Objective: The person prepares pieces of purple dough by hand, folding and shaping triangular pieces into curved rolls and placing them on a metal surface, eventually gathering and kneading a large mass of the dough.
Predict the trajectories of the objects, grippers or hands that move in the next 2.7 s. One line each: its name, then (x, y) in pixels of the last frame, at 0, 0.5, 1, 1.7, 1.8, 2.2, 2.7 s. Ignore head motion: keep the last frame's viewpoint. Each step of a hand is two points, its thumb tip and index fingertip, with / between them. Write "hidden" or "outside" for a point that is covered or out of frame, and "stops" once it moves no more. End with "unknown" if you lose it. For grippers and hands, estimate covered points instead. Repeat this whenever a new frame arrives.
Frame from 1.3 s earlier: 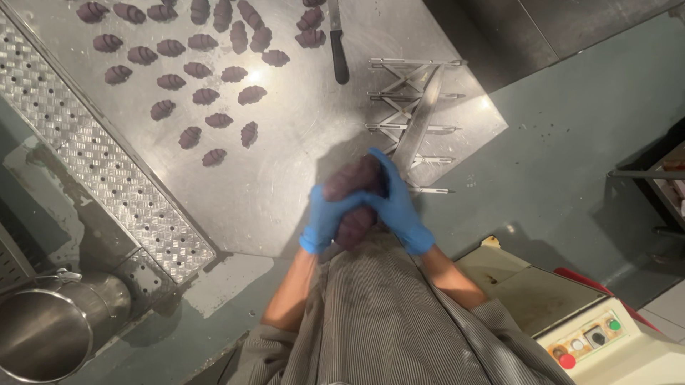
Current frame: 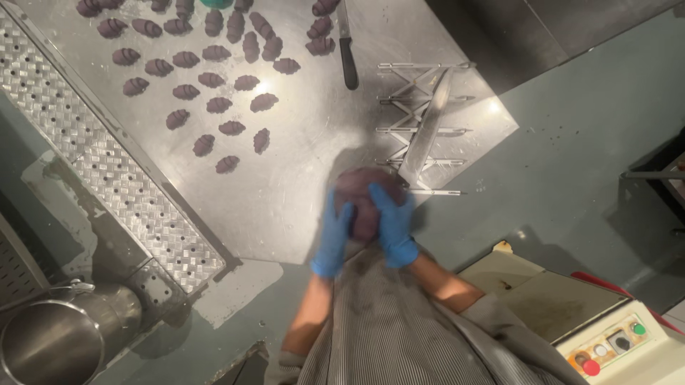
large mass of purple dough: (367, 201) (365, 235) (356, 205) (364, 200) (357, 201) (372, 196) (338, 193)
left hand: (352, 199)/(353, 184) (361, 228)/(363, 203) (350, 198)/(341, 187) (351, 202)/(339, 183) (347, 199)/(340, 182) (324, 197)/(328, 167) (316, 186)/(314, 175)
right hand: (375, 185)/(372, 176) (374, 200)/(368, 186) (381, 182)/(384, 170) (391, 176)/(385, 167) (390, 181)/(387, 167) (394, 176)/(386, 171) (396, 175)/(394, 158)

